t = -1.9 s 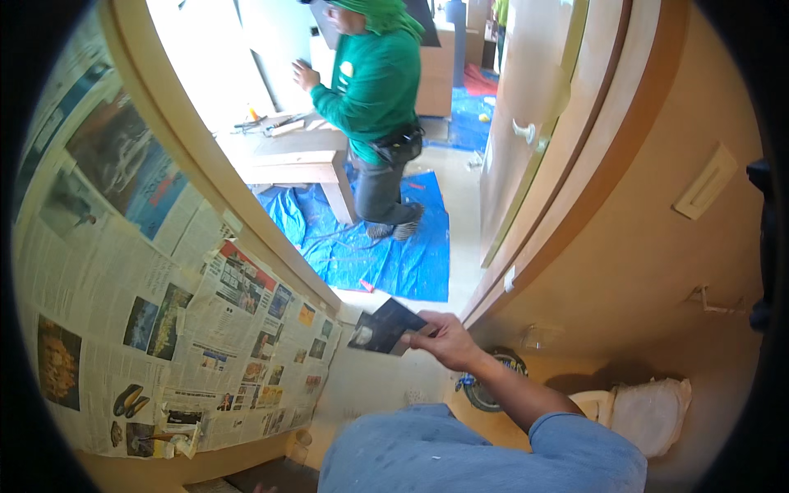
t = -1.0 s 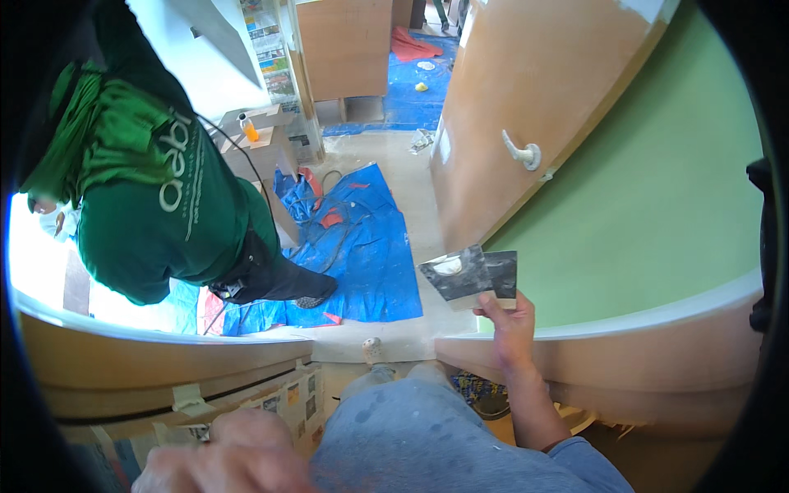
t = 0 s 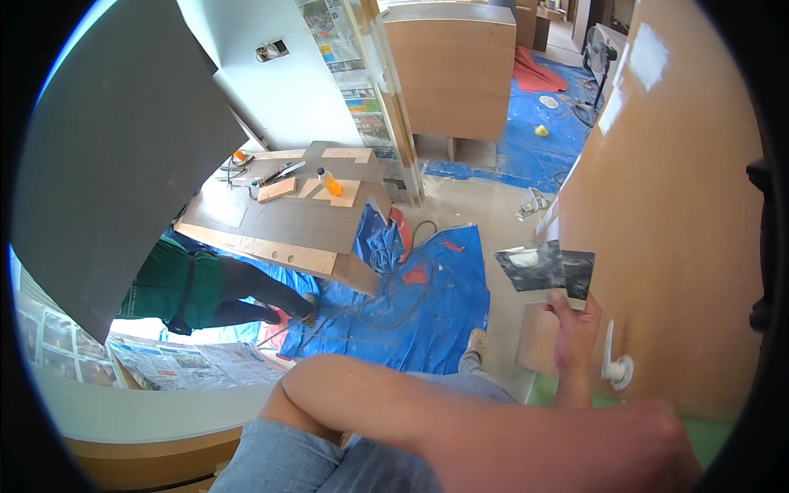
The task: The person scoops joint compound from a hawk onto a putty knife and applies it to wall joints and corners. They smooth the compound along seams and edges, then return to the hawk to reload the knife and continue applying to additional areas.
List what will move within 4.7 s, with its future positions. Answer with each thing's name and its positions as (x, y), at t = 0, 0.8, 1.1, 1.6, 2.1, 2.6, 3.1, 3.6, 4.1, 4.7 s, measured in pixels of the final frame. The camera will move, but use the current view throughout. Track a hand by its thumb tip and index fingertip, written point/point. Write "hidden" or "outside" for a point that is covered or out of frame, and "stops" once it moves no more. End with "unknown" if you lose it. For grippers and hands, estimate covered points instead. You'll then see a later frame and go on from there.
metal putty scraper with pale grip: (531, 271) (543, 107) (549, 97) (567, 36) outside (602, 8) (608, 27) (598, 21) (573, 19) (530, 1)
metal putty scraper with pale grip: (576, 277) (574, 109) (574, 100) (587, 45) (604, 47) (600, 25) (613, 23) (607, 22) (589, 45) hidden
left hand: outside outside outside/(505, 7) (556, 47)/(555, 48) outside (597, 9)/(599, 3) (602, 25)/(609, 22) (599, 15)/(608, 23) (568, 10)/(579, 19) outside
right hand: (556, 294)/(558, 283) (561, 116)/(563, 113) (561, 104)/(565, 102) (576, 45)/(579, 45) (600, 46)/(608, 50) (600, 22)/(612, 30) (612, 19)/(625, 28) (600, 31)/(600, 13) (590, 55)/(587, 39) (563, 45)/(558, 31)

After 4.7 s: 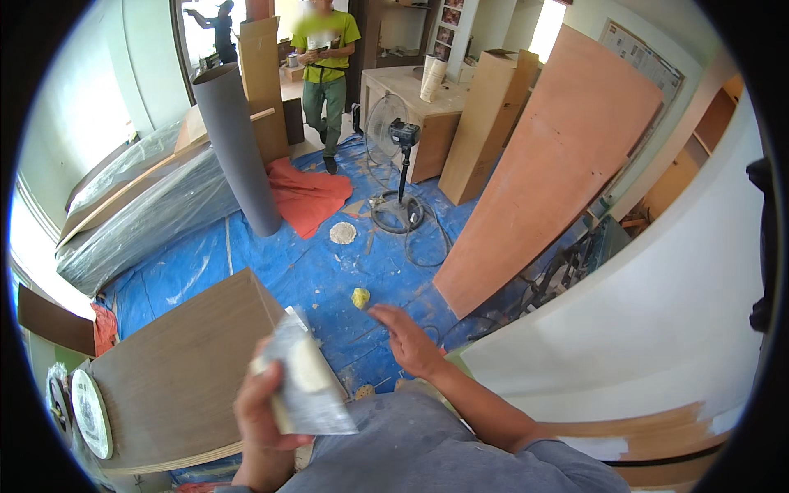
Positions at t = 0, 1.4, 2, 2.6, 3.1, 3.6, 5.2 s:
metal putty scraper with pale grip: (302, 381) (372, 139) (418, 80) (500, 86) (592, 77) (610, 104) (698, 240)
metal putty scraper with pale grip: hidden (449, 254) (462, 187) hidden hidden hidden hidden
left hand: (263, 367)/(281, 340) (355, 119)/(362, 125) (412, 72)/(419, 78) (496, 79)/(501, 85) (587, 70)/(591, 73) (610, 98)/(613, 102) (699, 235)/(700, 239)
right hand: (393, 334)/(373, 309) (452, 244)/(444, 252) (455, 185)/(465, 186) (499, 187)/(498, 186) (528, 175)/(528, 177) (533, 221)/(530, 224) (615, 320)/(606, 326)

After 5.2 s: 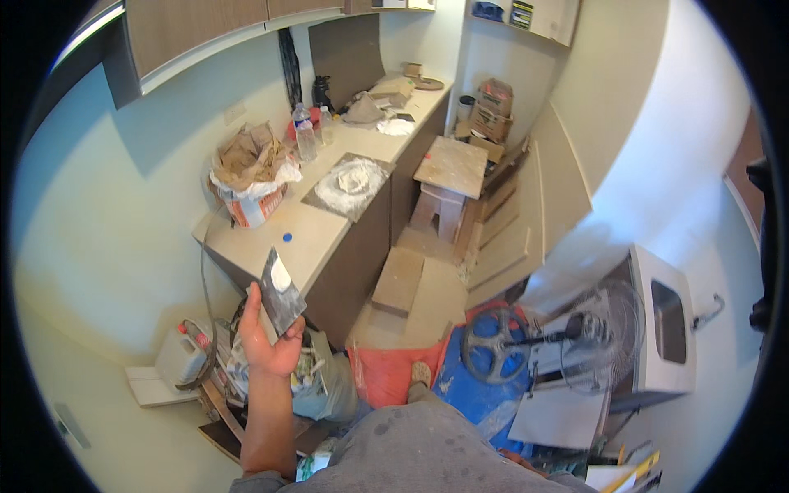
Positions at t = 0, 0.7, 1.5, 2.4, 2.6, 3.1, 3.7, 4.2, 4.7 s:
metal putty scraper with pale grip: (280, 295) (315, 196) (324, 207) (343, 158) (347, 161) (326, 194) (328, 192) (354, 166) (350, 173)
metal putty scraper with pale grip: hidden (385, 200) (371, 195) (354, 143) (369, 141) (369, 180) (399, 207) (361, 140) (375, 165)
left hand: (251, 289)/(268, 281) (301, 197)/(305, 198) (307, 208)/(312, 214) (329, 152)/(338, 153) (331, 156)/(341, 156) (313, 192)/(317, 194) (314, 191)/(318, 192) (338, 164)/(347, 165) (332, 166)/(343, 166)
right hand: (495, 447)/(496, 448) (385, 207)/(387, 200) (369, 203)/(371, 198) (359, 153)/(352, 146) (373, 155)/(364, 146) (371, 189)/(367, 184) (399, 210)/(397, 209) (370, 139)/(362, 140) (381, 173)/(373, 165)

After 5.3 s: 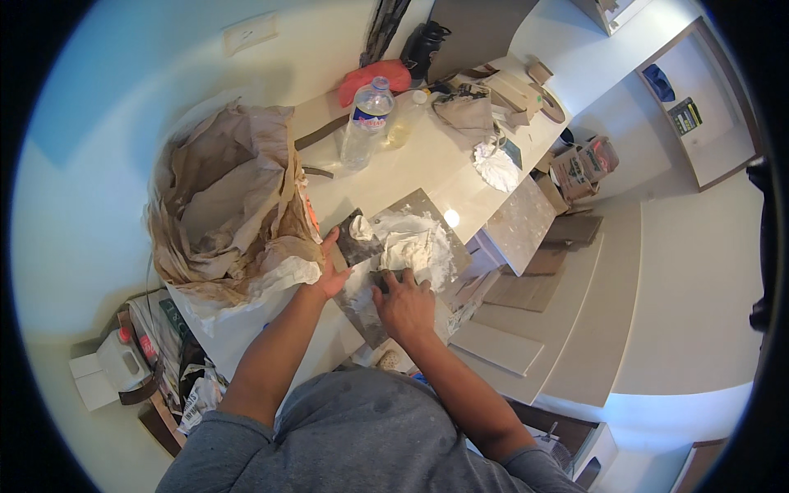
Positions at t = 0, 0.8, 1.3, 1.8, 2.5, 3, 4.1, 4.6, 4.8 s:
metal putty scraper with pale grip: (357, 239) (356, 236) (415, 254) (420, 259) (361, 245) (363, 249) (391, 366) (442, 473) outside
metal putty scraper with pale grip: (392, 280) (438, 266) (449, 264) (461, 283) (427, 280) (422, 307) (451, 309) (449, 440) (446, 468)
left hand: (340, 239)/(339, 229) (338, 231)/(342, 224) (394, 238)/(407, 236) (397, 239)/(413, 238) (336, 237)/(346, 231) (338, 242)/(347, 235) (361, 367)/(372, 348) outside/(419, 472) outside
right hand: (378, 293)/(389, 277) (440, 270)/(443, 278) (451, 292)/(437, 264) (453, 299)/(467, 272) (435, 296)/(421, 272) (436, 319)/(417, 307) (466, 320)/(451, 299) (457, 424)/(456, 459) (447, 457)/(451, 485)

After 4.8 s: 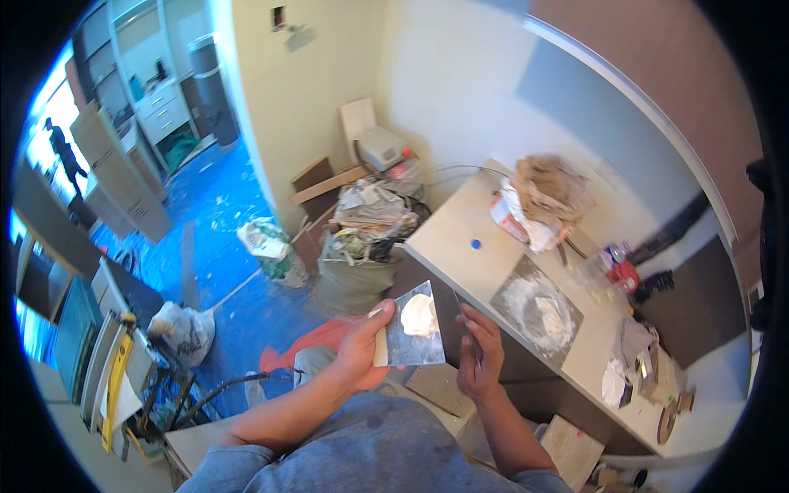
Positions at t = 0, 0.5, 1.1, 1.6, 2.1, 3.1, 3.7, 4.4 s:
metal putty scraper with pale grip: (411, 328) (250, 292) (154, 282) (138, 229) (121, 171) (83, 172) (43, 200) (34, 238)
metal putty scraper with pale grip: (467, 327) (330, 261) (219, 263) (157, 208) (120, 168) (77, 178) (61, 212) (53, 234)
left hand: (387, 305)/(412, 305) (233, 275)/(258, 268) (140, 276)/(155, 267) (133, 242)/(137, 234) (118, 179)/(122, 176) (84, 174)/(84, 174) (64, 211)/(58, 217) (53, 232)/(52, 241)
right hand: (456, 344)/(461, 323) (337, 275)/(337, 250) (215, 251)/(216, 252) (164, 212)/(162, 207) (129, 173)/(127, 175) (93, 168)/(91, 170) (50, 192)/(47, 196) (34, 231)/(32, 237)

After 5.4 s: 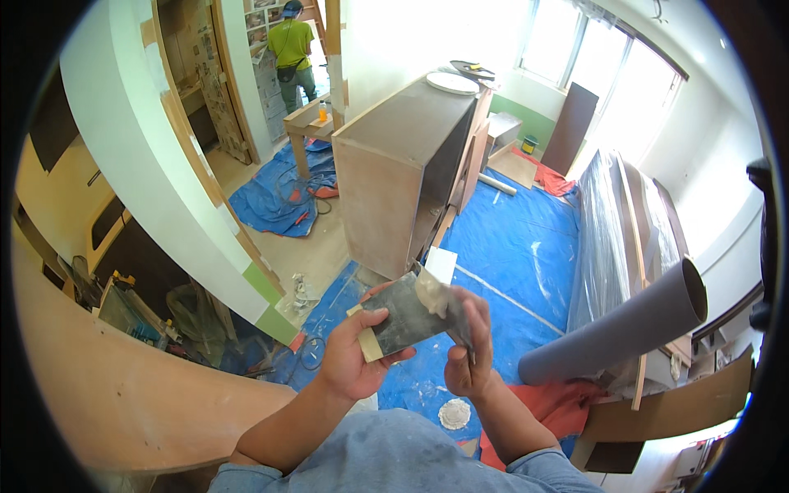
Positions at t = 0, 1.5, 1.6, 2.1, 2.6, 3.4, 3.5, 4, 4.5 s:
metal putty scraper with pale grip: (457, 320) (332, 129) (317, 129) (282, 138) (258, 137) (234, 114) (229, 116) (226, 76) (204, 59)
metal putty scraper with pale grip: (397, 317) (310, 167) (305, 161) (246, 164) (226, 160) (219, 152) (215, 156) (192, 144) (183, 117)
left hand: (375, 309)/(391, 285) (292, 167)/(294, 168) (287, 163)/(289, 163) (231, 165)/(236, 163) (212, 161)/(217, 158) (201, 156)/(208, 152) (198, 159)/(202, 157) (176, 151)/(184, 146) (166, 123)/(176, 116)
right hand: (453, 353)/(460, 297) (352, 132)/(334, 126) (336, 135)/(319, 126) (293, 136)/(286, 134) (265, 130)/(259, 133) (238, 109)/(229, 114) (239, 104)/(227, 111) (243, 61)/(223, 67) (221, 64)/(203, 66)

